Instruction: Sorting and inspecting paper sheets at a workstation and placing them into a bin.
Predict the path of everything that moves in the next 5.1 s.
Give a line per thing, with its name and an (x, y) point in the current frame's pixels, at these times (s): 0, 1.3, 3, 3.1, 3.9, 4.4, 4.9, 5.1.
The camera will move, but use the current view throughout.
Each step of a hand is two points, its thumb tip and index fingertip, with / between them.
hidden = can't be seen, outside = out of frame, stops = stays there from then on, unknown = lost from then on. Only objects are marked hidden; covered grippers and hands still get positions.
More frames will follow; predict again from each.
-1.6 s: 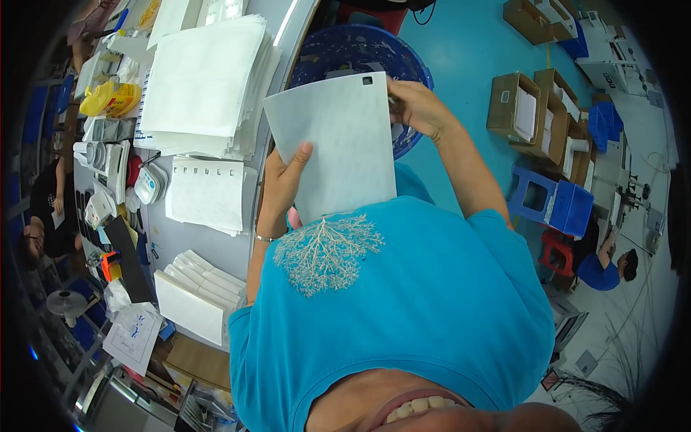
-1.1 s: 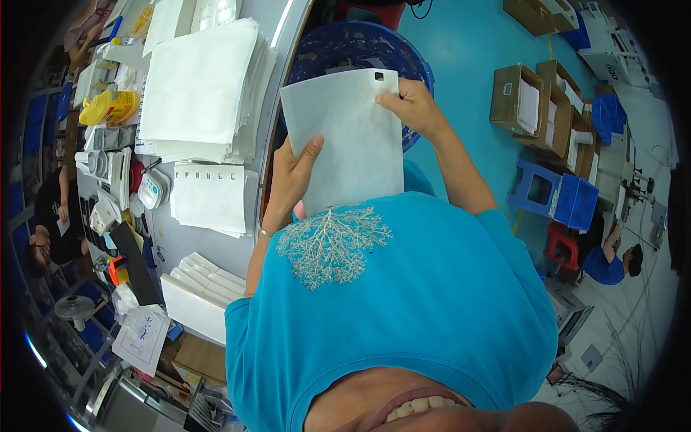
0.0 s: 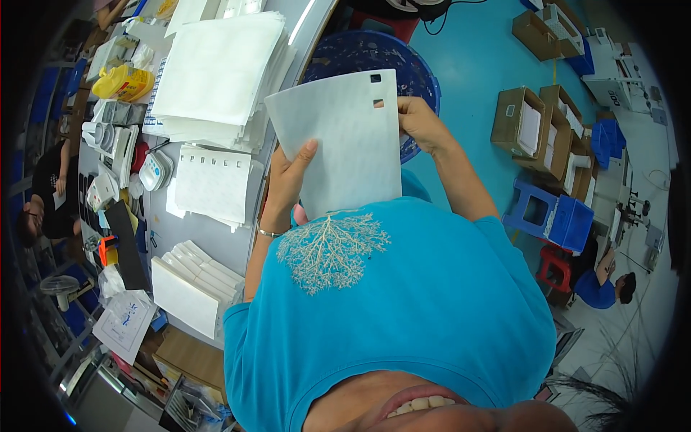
white die-cut paper sheets: (341, 140) (343, 141) (339, 133) (336, 133) (336, 130) (330, 129) (319, 120) (322, 119)
left hand: (314, 142)/(313, 129) (324, 148)/(324, 141) (332, 163)/(329, 156) (331, 162)/(327, 154) (334, 159)/(329, 150) (329, 162)/(324, 153) (321, 148)/(313, 140) (333, 151)/(326, 144)
right hand: (381, 106)/(374, 107) (385, 122)/(378, 119) (389, 121)/(381, 126) (392, 115)/(382, 121) (389, 145)/(383, 140) (383, 145)/(376, 147) (388, 144)/(382, 141) (386, 142)/(381, 134)

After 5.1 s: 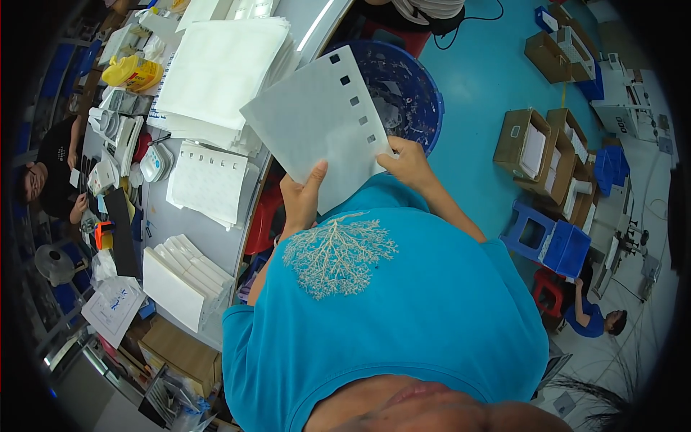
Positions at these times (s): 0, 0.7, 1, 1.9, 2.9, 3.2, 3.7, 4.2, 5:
white die-cut paper sheets: (320, 127) (317, 138) (272, 167) (202, 177) stops
white die-cut paper sheets: (173, 288) (173, 288) (173, 288) (173, 288) (176, 286) (175, 286) (164, 291) (240, 227) (353, 162)
left hand: (323, 162)/(319, 154) (317, 166)/(306, 155) (296, 201)/(288, 194) (172, 306)/(161, 315) (180, 311)/(178, 308) (179, 308)/(177, 307) (158, 319)/(160, 319) (224, 233)/(222, 218) (332, 158)/(329, 152)
right hand: (380, 156)/(376, 148) (390, 145)/(382, 150) (373, 146)/(371, 147) (248, 197)/(248, 192) (188, 277)/(192, 268) (189, 277)/(192, 267) (187, 273)/(187, 260) (243, 207)/(240, 192) (383, 101)/(373, 95)

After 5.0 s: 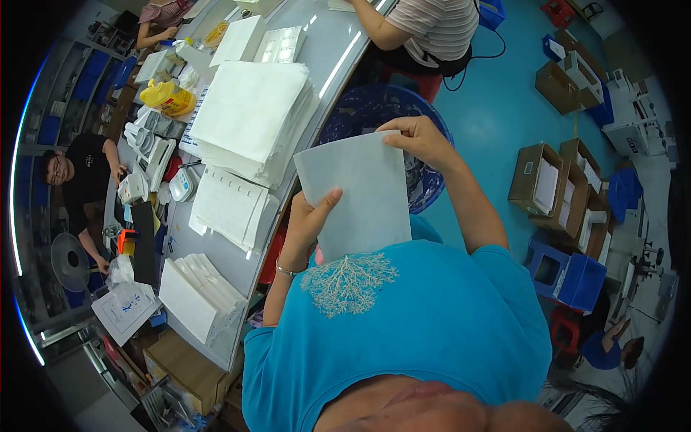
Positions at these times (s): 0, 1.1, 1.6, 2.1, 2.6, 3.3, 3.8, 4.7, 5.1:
white die-cut paper sheets: (358, 194) (346, 191) (356, 188) (358, 183) (343, 183) (343, 178) (342, 179) (340, 177) (346, 177)
left hand: (339, 190)/(339, 186) (327, 187)/(327, 183) (338, 182)/(338, 178) (340, 175)/(340, 169) (325, 180)/(325, 174) (323, 171)/(325, 169) (321, 176)/(323, 173) (319, 172)/(322, 166) (325, 173)/(326, 168)
right hand: (386, 140)/(378, 136) (385, 148)/(375, 148) (388, 158)/(386, 150) (401, 151)/(391, 150) (381, 166)/(372, 170) (377, 188)/(371, 177) (376, 184)/(381, 169) (378, 184)/(368, 182) (380, 183)/(375, 186)

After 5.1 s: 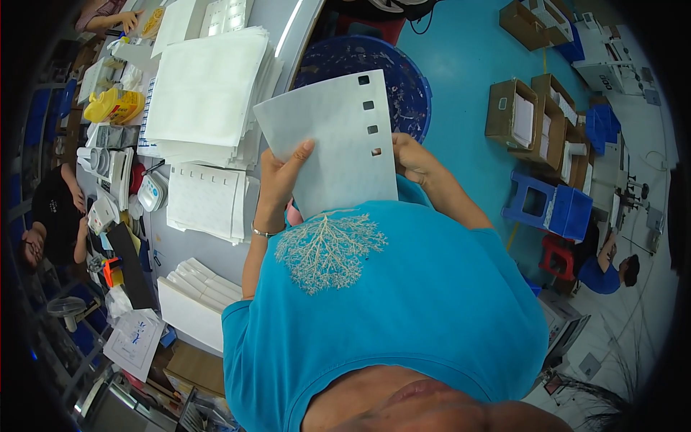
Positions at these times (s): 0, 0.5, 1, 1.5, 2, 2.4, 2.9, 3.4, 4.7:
white die-cut paper sheets: (333, 141) (327, 139) (326, 138) (321, 130) (325, 131) (315, 154) (243, 185) (194, 209) (194, 209)
left hand: (312, 143)/(310, 136) (322, 168)/(312, 154) (320, 167)/(314, 157) (321, 158)/(314, 150) (334, 158)/(322, 149) (319, 175)/(305, 171) (261, 212)/(243, 206) (208, 241)/(183, 256) (201, 329)/(197, 331)
right hand: (371, 142)/(365, 145) (374, 159)/(366, 153) (387, 143)/(375, 149) (388, 145)/(377, 146) (383, 153)/(379, 151) (385, 152)/(374, 163) (365, 140)/(362, 146) (370, 89)/(361, 82) (209, 303)/(213, 289)

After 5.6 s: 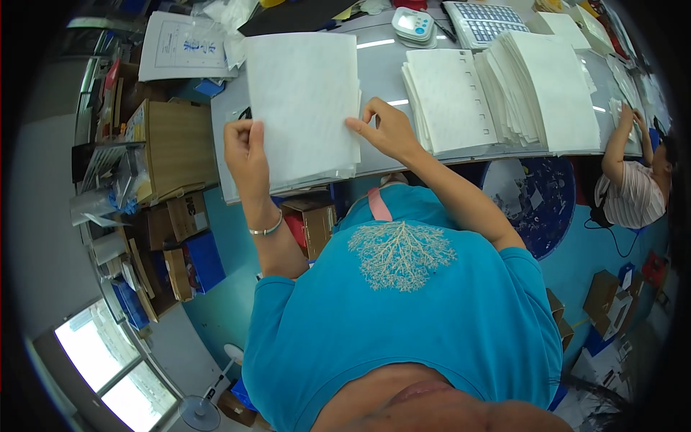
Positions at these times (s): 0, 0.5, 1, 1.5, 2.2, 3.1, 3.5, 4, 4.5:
white die-cut paper sheets: (303, 108) (486, 173) (540, 221) (562, 243) (554, 235) (564, 248) (559, 235) (555, 228) (555, 226)
left hand: (258, 122)/(257, 127) (453, 153)/(453, 143) (533, 196)/(526, 188) (556, 232)/(563, 214) (550, 219)/(546, 203) (559, 231)/(552, 216) (559, 220)/(553, 205) (558, 216)/(552, 202) (550, 208)/(547, 192)
right hand: (349, 123)/(365, 122) (544, 156)/(520, 136) (592, 212)/(581, 194) (588, 236)/(583, 226) (572, 240)/(569, 235) (581, 255)/(577, 249) (568, 245)/(563, 238) (556, 239)/(555, 233) (565, 243)/(559, 236)

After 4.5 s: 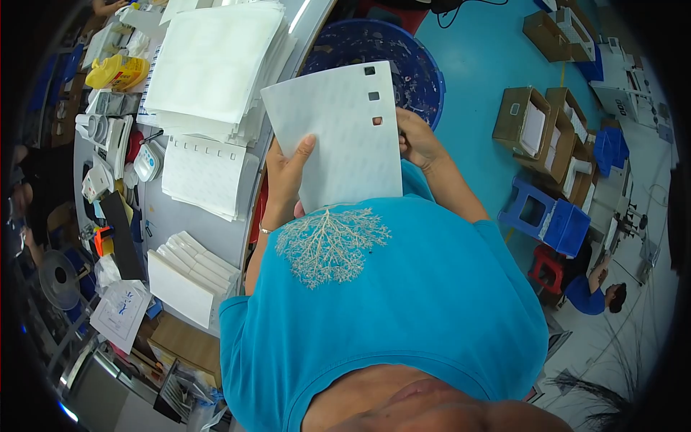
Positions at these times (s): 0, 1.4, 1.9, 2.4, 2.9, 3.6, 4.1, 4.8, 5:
white die-cut paper sheets: (339, 135) (338, 133) (340, 136) (339, 136) (334, 131) (331, 123) (324, 132) (324, 149) (241, 180)
left hand: (311, 135)/(304, 121) (324, 161)/(320, 152) (328, 169)/(324, 160) (330, 164)/(325, 155) (326, 158)/(320, 149) (324, 147)/(314, 139) (322, 158)/(311, 151) (327, 186)/(317, 179) (253, 209)/(238, 203)
right hand: (386, 113)/(374, 116) (382, 134)/(373, 134) (387, 143)/(377, 143) (384, 160)/(376, 159) (395, 144)/(382, 151) (385, 155)/(380, 158) (387, 158)/(381, 158) (379, 152)/(375, 160) (381, 106)/(375, 110)

